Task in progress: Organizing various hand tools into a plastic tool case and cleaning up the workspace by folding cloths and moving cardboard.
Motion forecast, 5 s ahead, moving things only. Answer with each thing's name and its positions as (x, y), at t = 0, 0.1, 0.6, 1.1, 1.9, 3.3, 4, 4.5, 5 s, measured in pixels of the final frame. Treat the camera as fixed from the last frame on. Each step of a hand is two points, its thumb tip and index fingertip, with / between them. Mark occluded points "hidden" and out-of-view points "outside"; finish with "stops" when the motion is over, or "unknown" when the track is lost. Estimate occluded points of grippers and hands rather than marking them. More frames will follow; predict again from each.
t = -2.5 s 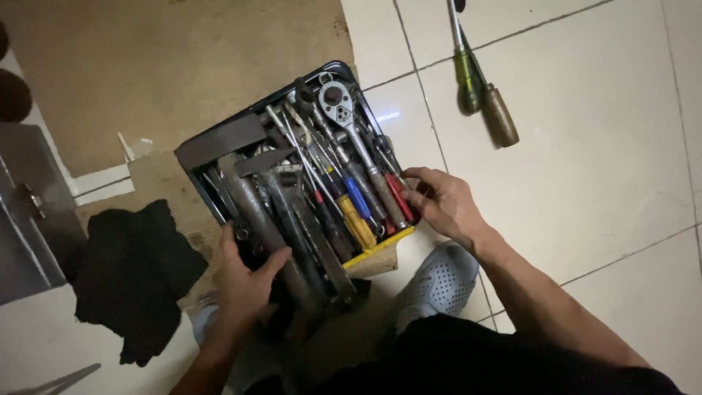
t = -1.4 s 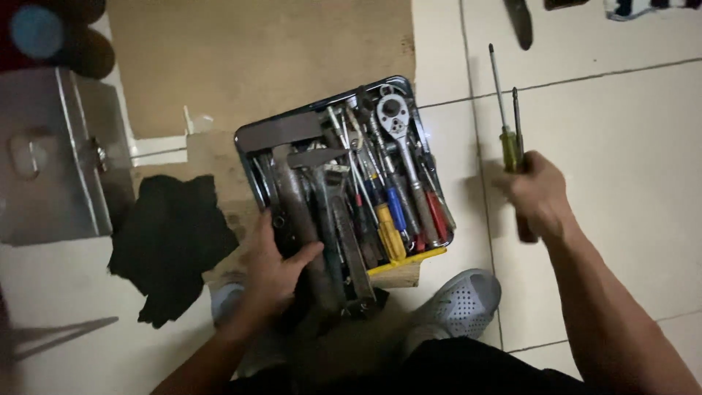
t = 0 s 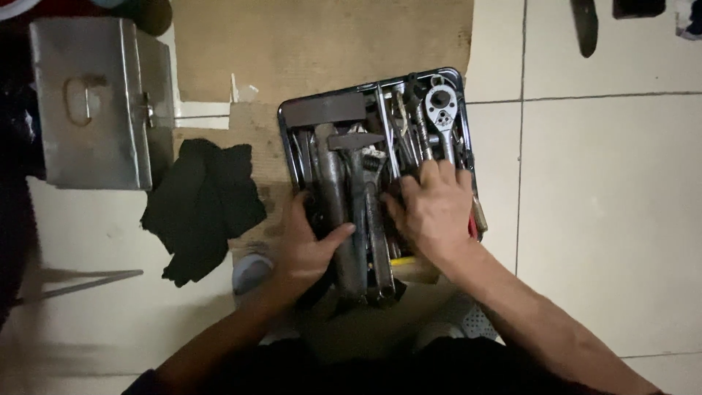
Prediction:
pair of screwdrivers, green and wooden handles: (406, 165) (406, 163) (406, 166) (387, 200) stops
large adjustable wrench: (376, 225) (376, 225) (376, 225) (376, 225) (376, 225) (377, 222) (368, 199) (360, 207) (360, 200)
small hammer with dark handle: (358, 197) (358, 197) (358, 197) (358, 197) (358, 197) (352, 193) (340, 189) (342, 199) (352, 216)
left hand: (345, 226)/(311, 194) (350, 227)/(314, 193) (369, 185)/(342, 178) (363, 171)/(342, 180) (348, 209)/(309, 175) (360, 183)/(338, 194) (346, 176)/(329, 186) (355, 187)/(325, 193) (360, 202)/(338, 207)
right hand: (391, 202)/(410, 193) (386, 188)/(408, 189) (393, 207)/(407, 191) (389, 196)/(407, 163) (379, 293)/(380, 288) (388, 297)/(374, 288) (375, 275)/(393, 283) (385, 278)/(394, 272) (373, 270)/(392, 272)

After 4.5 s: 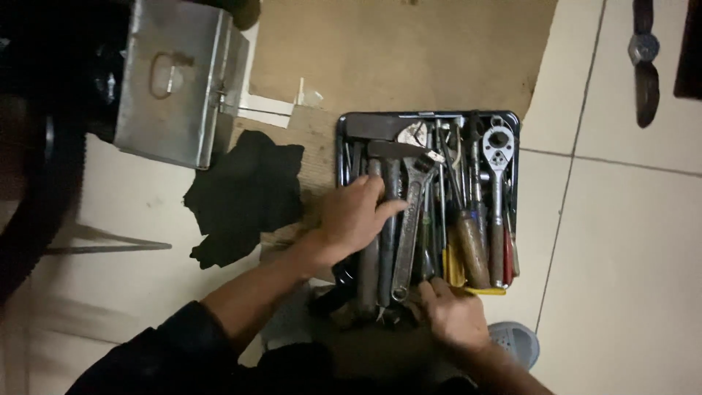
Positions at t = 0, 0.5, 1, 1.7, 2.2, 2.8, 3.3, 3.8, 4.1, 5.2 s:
dark plastic tool tray: (426, 202) (426, 202) (426, 202) (426, 202) (426, 202) (426, 202) (426, 202) (425, 204) (428, 203) (392, 52)
large adjustable wrench: (409, 225) (409, 218) (410, 217) (410, 217) (407, 216) (418, 214) (419, 220) (357, 29) stops
small hammer with dark handle: (389, 214) (393, 233) (395, 228) (393, 223) (388, 226) (392, 226) (392, 225) (317, 62) stops
left hand: (407, 205)/(377, 205) (407, 220)/(384, 221) (411, 216)/(390, 217) (410, 209)/(390, 208) (409, 208)/(388, 204) (410, 207)/(389, 206) (387, 202)/(381, 180) (368, 200)/(337, 182) (387, 189)/(359, 191) (332, 5)/(304, 28)
right hand: (414, 299)/(424, 296) (410, 289)/(428, 295) (455, 199)/(458, 156) (465, 146)/(471, 137) (409, 191)/(442, 161) (420, 178)/(459, 158) (415, 184)/(450, 168) (510, 174)/(520, 178) (505, 169)/(509, 175) (497, 39)/(496, 48)

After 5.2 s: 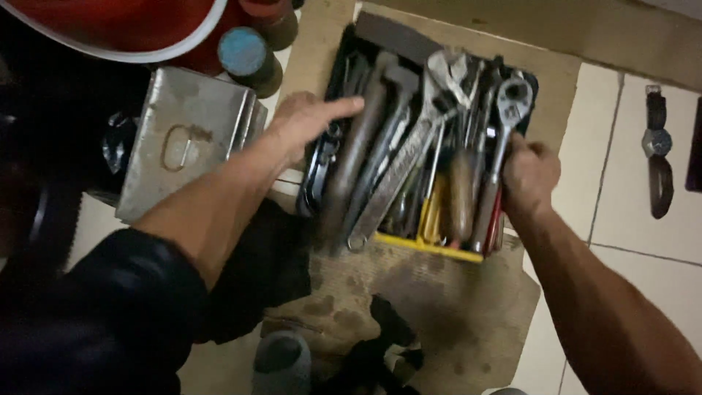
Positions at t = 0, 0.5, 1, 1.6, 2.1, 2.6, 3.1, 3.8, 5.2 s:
dark plastic tool tray: (417, 143) (407, 109) (396, 95) (392, 163) stops
black cloth: (252, 274) (252, 274) (252, 274) (252, 274) (254, 255) (235, 284) (223, 300) (220, 305) (232, 337)
stained flattened cardboard carton: (411, 307) (411, 307) (411, 307) (411, 307) (387, 288) (399, 288) (405, 296) (435, 297) (432, 308)
left hand: (363, 105)/(328, 114) (355, 54)/(334, 50) (344, 48)/(320, 69) (296, 289)/(286, 278) (264, 296)/(215, 260) (230, 324)/(206, 311) (282, 297)/(264, 264) (296, 284)/(261, 258) (282, 258)/(268, 230)
right hand: (520, 136)/(518, 142) (501, 91)/(500, 105) (485, 82)/(488, 97) (519, 284)/(540, 265) (503, 336)/(509, 324) (522, 336)/(526, 308) (528, 343)/(527, 318) (567, 357)/(564, 335) (526, 343)/(572, 314)

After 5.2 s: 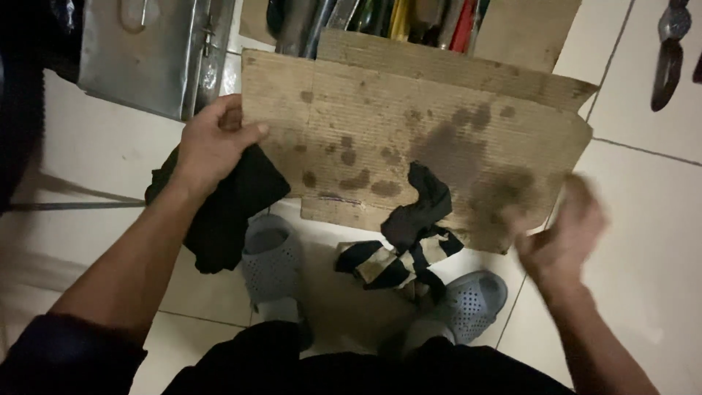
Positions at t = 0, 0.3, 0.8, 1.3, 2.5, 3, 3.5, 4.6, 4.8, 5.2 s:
black cloth: (219, 203) (215, 179) (230, 184) (343, 117) (353, 39) (394, 97) outside outside outside outside
dirty black and beige striped rag: (395, 261) (385, 259) (400, 229) (421, 180) (438, 182) (438, 182) (438, 182) (442, 191) (431, 38) outside
small dark rag: (420, 206) (420, 206) (430, 187) (407, 216) (402, 216) (402, 216) (402, 216) (402, 216) (402, 216) (417, 200)
stained flattened cardboard carton: (411, 143) (404, 166) stops
left hand: (265, 128)/(250, 102) (275, 178)/(235, 140) (222, 188)/(209, 173) (342, 117)/(330, 85) (319, 35)/outside (364, 148)/(373, 70) outside outside (354, 23)/outside (385, 129)/(379, 116)
right hand: (502, 214)/(551, 181) (418, 261)/(412, 246) (419, 251)/(429, 205) (408, 220)/(425, 151) (443, 70)/(446, 29) (428, 138)/(422, 95) outside (519, 157)/(453, 127) outside (427, 165)/(430, 117)

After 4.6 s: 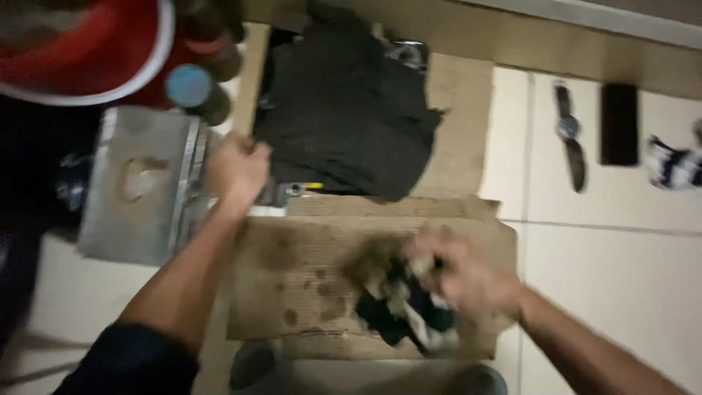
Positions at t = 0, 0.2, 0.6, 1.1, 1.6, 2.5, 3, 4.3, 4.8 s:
black cloth: (346, 115) (349, 133) stops
dirty black and beige striped rag: (411, 305) (376, 180) (378, 82) stops
small dark rag: (382, 318) (382, 318) (395, 308) (380, 264) (328, 105) hidden hidden hidden hidden
stained flattened cardboard carton: (371, 280) (371, 280) (371, 280) (371, 280) (381, 275) (393, 275) (384, 262) stops
black and white striped cloth: (676, 159) (676, 159) (676, 159) (676, 159) (676, 159) (676, 159) (676, 159) (676, 159) outside
left hand: (263, 148)/(253, 150) (312, 183)/(288, 143) (352, 254)/(346, 242) (393, 298)/(376, 258) (337, 164)/(310, 102) (244, 250)/(242, 248) (174, 266)/(190, 270) unknown
right hand: (454, 288)/(406, 252) (411, 166)/(398, 122) (394, 283)/(387, 242) (392, 275)/(381, 270) (488, 263)/(528, 251) (501, 276)/(514, 280) (470, 322)/(473, 301) outside outside

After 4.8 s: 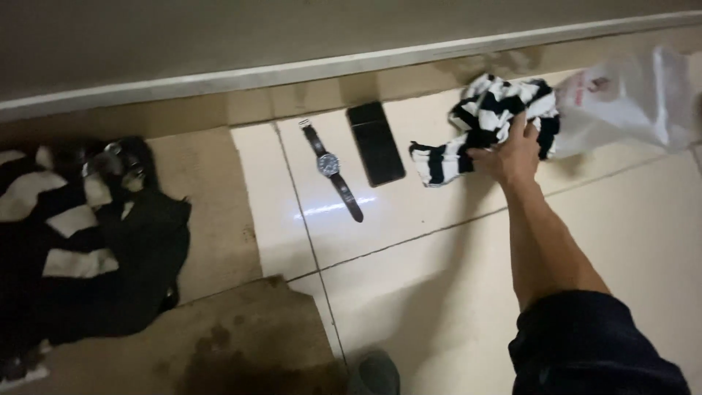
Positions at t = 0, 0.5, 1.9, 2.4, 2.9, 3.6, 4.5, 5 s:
stained flattened cardboard carton: (197, 346) (197, 346) (197, 346) (197, 346) (197, 346) (197, 346) outside (98, 308)
black and white striped cloth: (499, 118) (538, 123) hidden (168, 126) outside outside stops
black and white striped cloth: hidden hidden (173, 344) outside outside outside stops
right hand: (472, 154)/(523, 109) (553, 151)/(589, 123) unknown

